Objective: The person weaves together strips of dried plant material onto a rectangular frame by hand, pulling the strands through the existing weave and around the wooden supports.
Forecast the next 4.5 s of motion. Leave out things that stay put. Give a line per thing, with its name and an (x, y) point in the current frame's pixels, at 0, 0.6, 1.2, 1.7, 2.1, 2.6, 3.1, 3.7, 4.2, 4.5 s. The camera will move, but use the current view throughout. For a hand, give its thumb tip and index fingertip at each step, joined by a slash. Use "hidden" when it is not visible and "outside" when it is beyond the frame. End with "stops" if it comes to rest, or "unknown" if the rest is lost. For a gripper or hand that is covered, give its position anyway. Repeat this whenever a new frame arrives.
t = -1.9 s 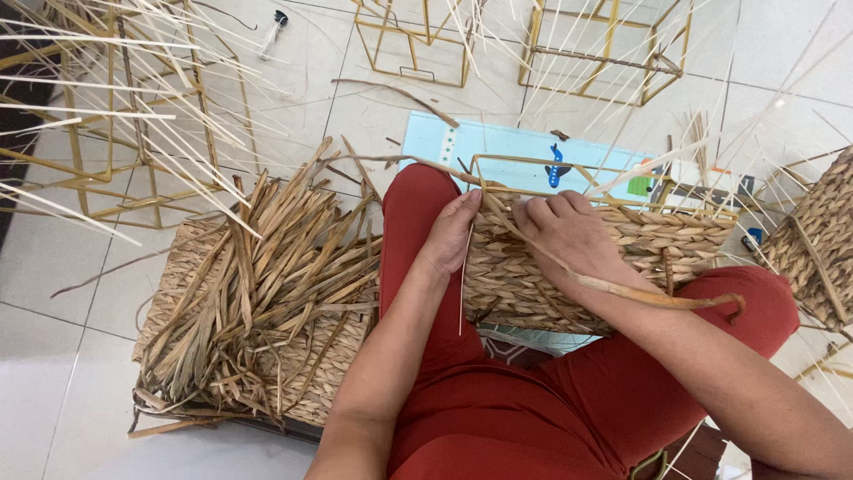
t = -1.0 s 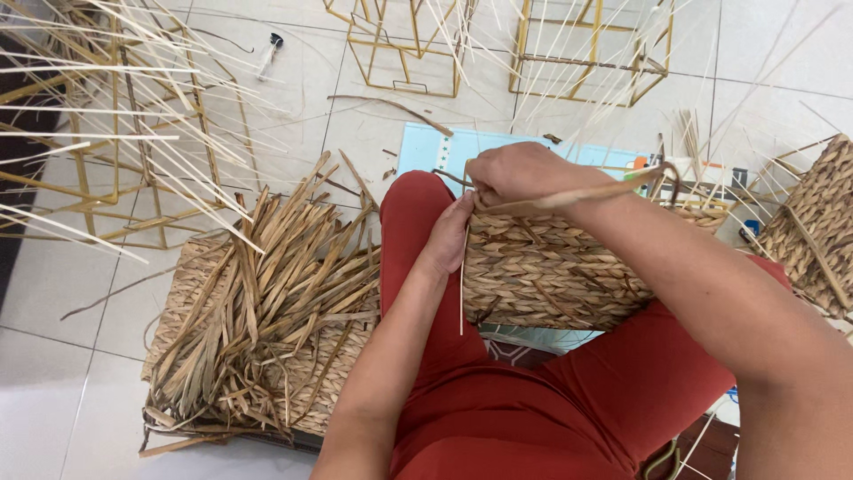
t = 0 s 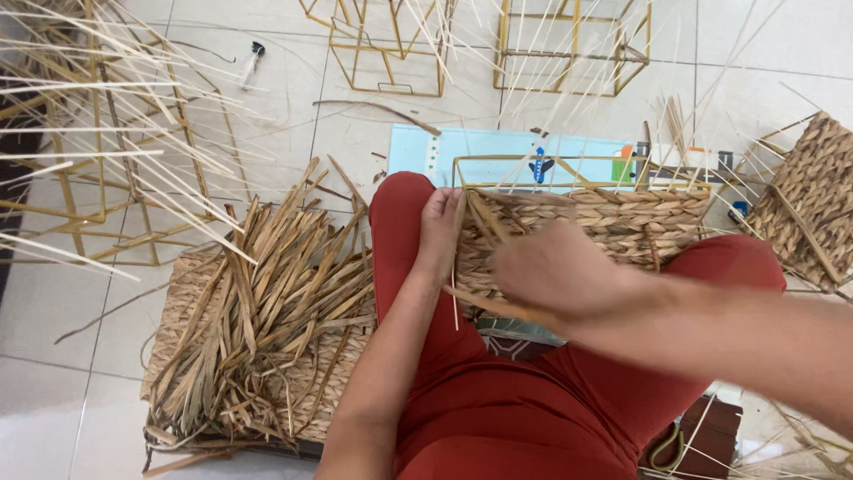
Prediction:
partly woven rectangular basket: (580, 237) (587, 249) (593, 248) (595, 243) (588, 244) (586, 246) (573, 247) (582, 246) (576, 241) (573, 242)
long dried plant strip: (513, 309) (650, 318) (564, 158) (589, 189) (599, 158) (525, 204) (536, 180) (547, 215) (537, 235) (523, 223)
long dried plant strip: (490, 224) (546, 283) (551, 288) (557, 338) (549, 316) (552, 320) (690, 261) (687, 255) (696, 262) (701, 245)
left hand: (456, 193)/(466, 202) (484, 203)/(490, 189) (473, 195)/(473, 190) (503, 186)/(492, 176) (494, 197)/(490, 190) (494, 182)/(481, 178) (498, 190)/(498, 190) (505, 190)/(502, 181) (502, 177)/(498, 180) (508, 186)/(511, 181)
right hand: (533, 292)/(537, 276) (606, 399)/(607, 340) (492, 190)/(494, 185) (521, 244)/(536, 193) (545, 196)/(550, 170) (527, 221)/(537, 219) (566, 188)/(572, 189) (528, 212)/(516, 223) (565, 200)/(569, 201) (546, 233)/(563, 218)

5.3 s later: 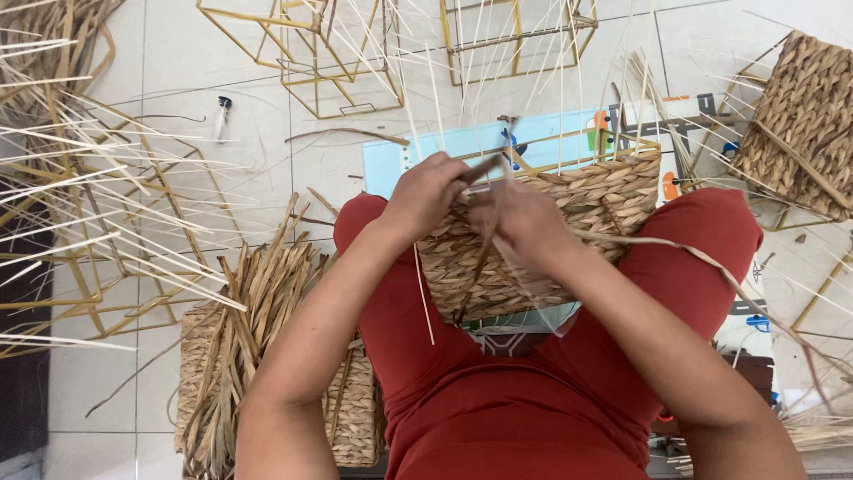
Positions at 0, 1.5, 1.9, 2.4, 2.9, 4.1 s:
long dried plant strip: (482, 247) (499, 202) (539, 200) (519, 220) (527, 190) (529, 228)
long dried plant strip: (666, 244) (589, 95) (604, 208) (645, 129) (716, 206) (624, 135)
left hand: (463, 186)/(467, 177) (482, 189)/(476, 186) (478, 180)/(481, 175) (481, 186)/(481, 185) (490, 183)/(492, 179) (501, 181)/(508, 174)
right hand: (472, 225)/(477, 212) (503, 188)/(495, 178) (511, 198)/(503, 208) (547, 169)/(552, 141) (527, 213)/(538, 198) (556, 202)/(546, 189)

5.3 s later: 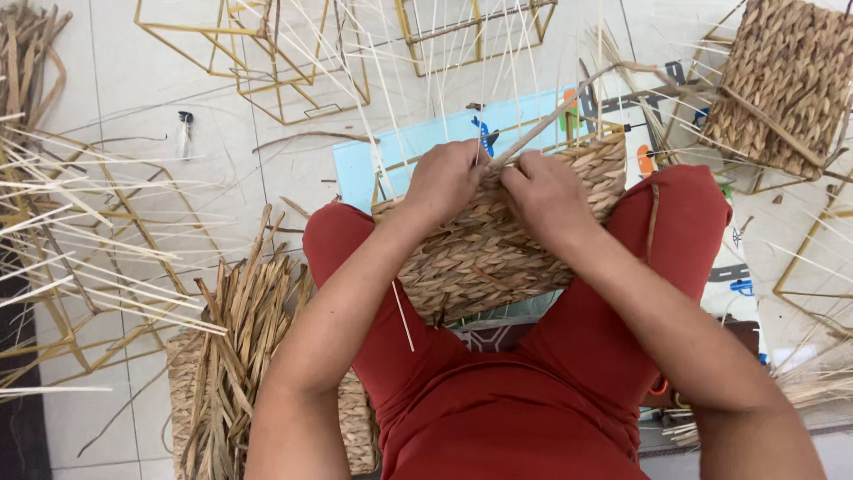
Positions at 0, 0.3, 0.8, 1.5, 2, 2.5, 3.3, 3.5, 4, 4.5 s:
partly woven rectangular basket: (500, 229) (499, 232) (497, 244) (497, 247) (492, 246) (493, 250) (490, 248) (488, 250) (486, 252) (490, 244)
long dried plant strip: (546, 120) (494, 271) (491, 291) stops
long dried plant strip: (650, 213) (529, 160) (544, 334) (564, 281) (552, 274) (532, 266) (532, 266) (532, 266) (494, 175) (534, 140)
left hand: (483, 168)/(478, 167) (483, 175)/(484, 171) (468, 164)/(473, 164) (476, 187)/(479, 193) (468, 195)/(470, 199) (466, 189)/(458, 197) (412, 116)/(419, 101) (389, 131)/(383, 100) (465, 170)/(478, 168) (500, 165)/(504, 167)
right hand: (503, 195)/(507, 186) (507, 183)/(504, 170) (491, 208)/(487, 194) (479, 195)/(493, 203) (479, 201)/(480, 194) (560, 93)/(563, 84) (508, 186)/(488, 171) (501, 163)/(506, 154) (523, 162)/(531, 153) (570, 105)/(552, 98)

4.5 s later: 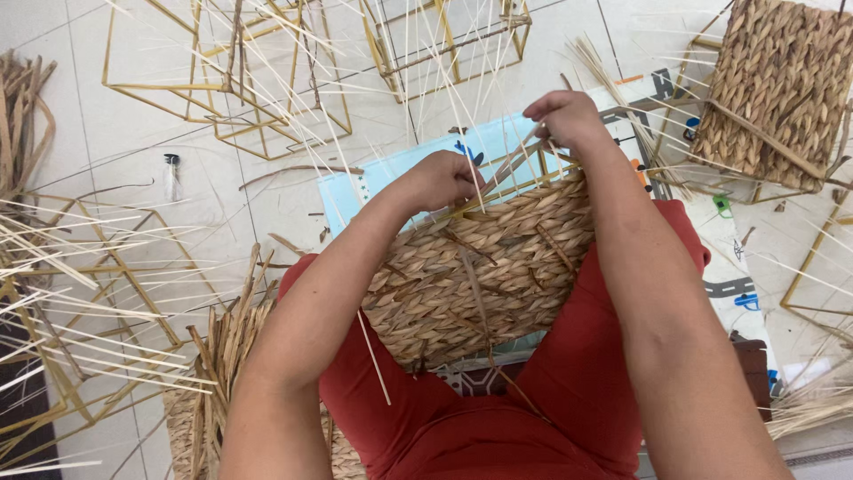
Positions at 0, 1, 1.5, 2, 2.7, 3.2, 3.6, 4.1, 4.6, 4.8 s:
partly woven rectangular basket: (473, 269) (473, 266) (449, 261) (456, 263) (452, 264) stops
long dried plant strip: (513, 157) (541, 91) (551, 86) (561, 97) (533, 149) (505, 196) (505, 196) (464, 276) (505, 408) (560, 371)
left hand: (477, 189)/(482, 190) (492, 212)/(470, 199) (451, 183)/(444, 180) (478, 209)/(469, 200) (453, 221)/(445, 215) (439, 217)/(429, 207) (440, 284)/(435, 261) (483, 314)/(469, 276) (548, 386)/(566, 382) (446, 229)/(453, 220)
right hand: (546, 122)/(529, 116) (570, 158)/(577, 167) (556, 178)/(564, 184) (561, 172)/(570, 176) (562, 182)/(578, 185) (581, 214)/(583, 199) (577, 236)/(576, 227) (539, 280)/(531, 270) (501, 265)/(512, 249) (479, 260)/(486, 258)

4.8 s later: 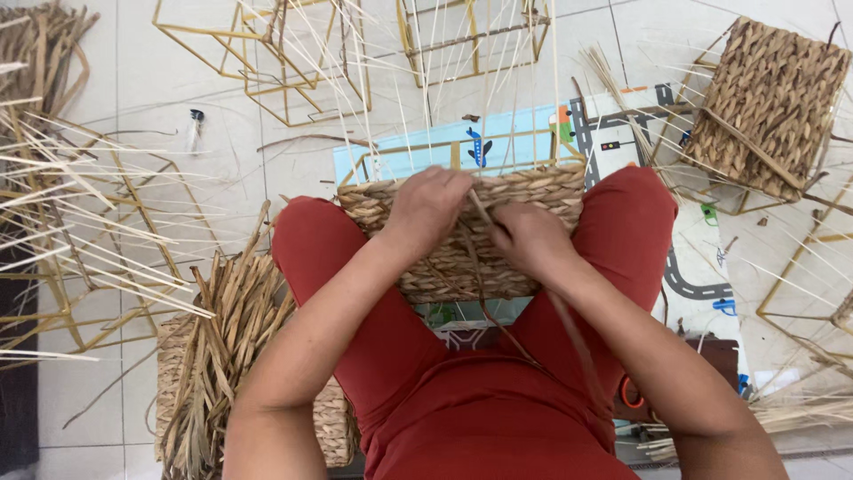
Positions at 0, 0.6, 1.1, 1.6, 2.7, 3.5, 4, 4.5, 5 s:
partly woven rectangular basket: (462, 227) (464, 228) (458, 229) (460, 230) (457, 231) (451, 232) stops
long dried plant strip: (480, 293) (574, 106) (532, 170) (601, 201) (626, 236) (527, 193) (545, 155) (608, 179) (549, 179)
long dried plant strip: (560, 307) (537, 283) (540, 283) (535, 285) (591, 255) (522, 200) (525, 184) (532, 197) (539, 197)
left hand: (463, 189)/(472, 180) (466, 177)/(467, 170) (479, 190)/(475, 181) (492, 177)/(487, 173) (482, 180)/(483, 175) (497, 173)/(488, 162) (506, 173)/(502, 170) (508, 175)/(505, 172) (505, 161)/(511, 154)
right hand: (489, 226)/(497, 225) (487, 192)/(486, 180) (559, 177)/(573, 151) (528, 253)/(514, 220) (500, 182)/(502, 170) (547, 194)/(557, 192) (543, 179)/(541, 175) (533, 207)/(530, 186) (570, 189)/(574, 185)

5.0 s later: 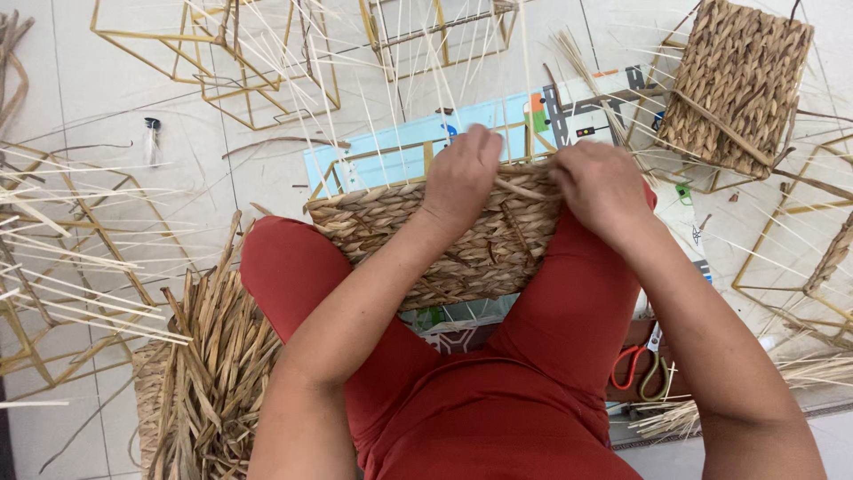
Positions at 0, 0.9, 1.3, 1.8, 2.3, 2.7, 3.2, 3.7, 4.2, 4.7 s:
long dried plant strip: (530, 168) (520, 159) (543, 169) (555, 197) (554, 145) (563, 149) (561, 151) (557, 162) (561, 161) (553, 231)
long dried plant strip: (522, 191) (564, 169) (551, 158) (568, 180) (553, 179) (572, 213) (569, 207) (550, 192) (584, 126) (545, 151)
left hand: (484, 153)/(490, 145) (494, 164)/(492, 157) (506, 163)/(499, 159) (517, 159)/(522, 149) (525, 155)/(521, 154) (518, 156)/(516, 154) (524, 163)/(522, 161) (532, 148)/(532, 139) (538, 150)/(533, 149) (531, 155)/(532, 147)
right hand: (552, 177)/(556, 173) (512, 173)/(506, 148) (559, 164)/(579, 108) (569, 185)/(579, 180) (586, 147)/(580, 142) (546, 148)/(539, 145) (572, 158)/(573, 121) (562, 196)/(581, 180) (561, 165)/(569, 158) (553, 148)/(558, 146)

